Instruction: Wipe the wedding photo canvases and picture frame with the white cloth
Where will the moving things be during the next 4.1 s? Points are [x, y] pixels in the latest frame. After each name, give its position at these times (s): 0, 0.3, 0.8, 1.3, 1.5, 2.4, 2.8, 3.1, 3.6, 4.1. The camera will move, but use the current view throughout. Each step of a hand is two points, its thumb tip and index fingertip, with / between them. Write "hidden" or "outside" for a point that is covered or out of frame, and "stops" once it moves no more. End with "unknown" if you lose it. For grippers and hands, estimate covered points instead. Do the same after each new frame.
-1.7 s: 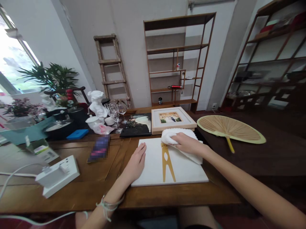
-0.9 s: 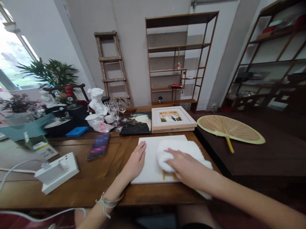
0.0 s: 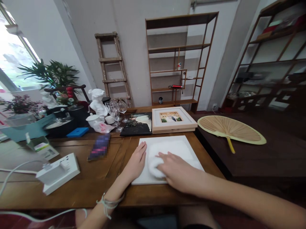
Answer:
white cloth: [170, 159] [163, 141] [170, 175] [157, 140] [151, 139] [194, 144] [185, 138] [189, 145] [195, 155] [187, 141]
right hand: [167, 173]/[159, 173] [156, 151]/[151, 152] [157, 199]/[154, 196] [146, 140]/[147, 140] [141, 140]/[140, 136] [186, 146]/[187, 147] [185, 148]/[179, 149] [192, 157]/[183, 158] [199, 167]/[191, 169] [187, 148]/[182, 150]

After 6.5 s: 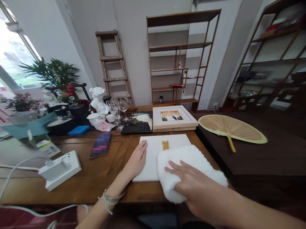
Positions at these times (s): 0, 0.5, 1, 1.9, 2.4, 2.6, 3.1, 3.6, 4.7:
white cloth: [189, 170] [165, 140] [174, 175] [170, 167] [164, 139] [156, 139] [183, 142] [187, 142] [185, 138]
right hand: [189, 195]/[174, 191] [159, 150]/[155, 150] [160, 203]/[159, 197] [161, 191]/[158, 185] [157, 144]/[155, 145] [144, 141]/[145, 138] [173, 138]/[171, 140] [177, 138]/[175, 140] [185, 146]/[179, 147]

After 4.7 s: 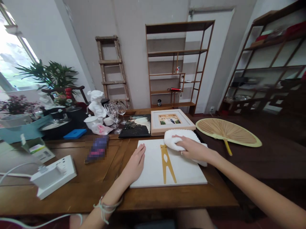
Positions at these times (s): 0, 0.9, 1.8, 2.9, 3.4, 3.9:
white cloth: [183, 142] [183, 141] [192, 153] [181, 145] [184, 169] [171, 143]
right hand: [184, 150]/[178, 151] [185, 153]/[178, 153] [198, 168]/[187, 167] [178, 151]/[173, 151] [182, 194]/[167, 190] [165, 154]/[158, 151]

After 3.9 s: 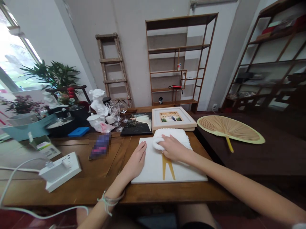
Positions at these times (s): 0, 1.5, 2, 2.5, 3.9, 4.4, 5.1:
white cloth: [171, 140] [171, 140] [189, 144] [161, 168] [178, 152] [237, 132] [211, 136]
white wedding photo canvas with gold stand: [168, 159] [168, 159] [168, 159] [168, 157] [169, 150] [196, 129] [159, 145]
left hand: [146, 152]/[149, 145] [145, 152]/[148, 144] [145, 151]/[148, 144] [135, 140]/[141, 138] [137, 137]/[135, 128] [151, 156]/[145, 147] [145, 155]/[147, 147]
right hand: [165, 150]/[159, 148] [157, 138]/[161, 140] [180, 141]/[178, 143] [156, 192]/[152, 190] [172, 166]/[169, 172] [213, 125]/[219, 124] [203, 134]/[205, 131]

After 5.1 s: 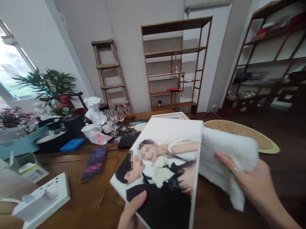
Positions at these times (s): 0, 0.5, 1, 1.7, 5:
white cloth: [229, 159] [206, 173] stops
white wedding photo canvas with gold stand: [163, 169] [128, 141] [126, 130] [133, 128] [134, 135]
dark wedding photo canvas: [131, 135] hidden hidden [129, 144] [144, 179]
left hand: [146, 191]/[148, 174] [120, 152]/[116, 142] [124, 133]/[127, 128] [132, 144]/[130, 143] [125, 145]/[120, 147]
right hand: [218, 158]/[220, 152] [178, 175]/[178, 177] [139, 137]/[138, 131] [144, 134]/[142, 127] [142, 134]/[141, 136]

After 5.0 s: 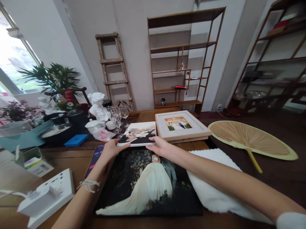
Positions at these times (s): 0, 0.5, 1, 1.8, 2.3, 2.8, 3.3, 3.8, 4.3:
white cloth: [222, 183] [222, 183] [222, 183] [222, 183] [221, 170] [216, 159] [208, 162] [211, 163] [221, 156]
dark wedding photo canvas: [151, 181] [151, 181] [151, 181] [151, 181] [151, 181] [175, 180] [182, 181] [185, 183] [185, 183]
left hand: [131, 144]/[125, 146] [133, 142]/[127, 144] [137, 140]/[131, 141] [132, 142]/[126, 140] [132, 166]/[123, 154] [150, 167]/[143, 155] [153, 177]/[155, 166] [155, 178]/[154, 164] [157, 180]/[156, 165]
right hand: [148, 133]/[147, 135] [194, 129]/[194, 117] [195, 136]/[197, 132] [227, 191]/[216, 182] [232, 194]/[223, 193] [226, 176]/[212, 172] [225, 189]/[210, 183] [228, 190]/[211, 183] [234, 180]/[231, 187]

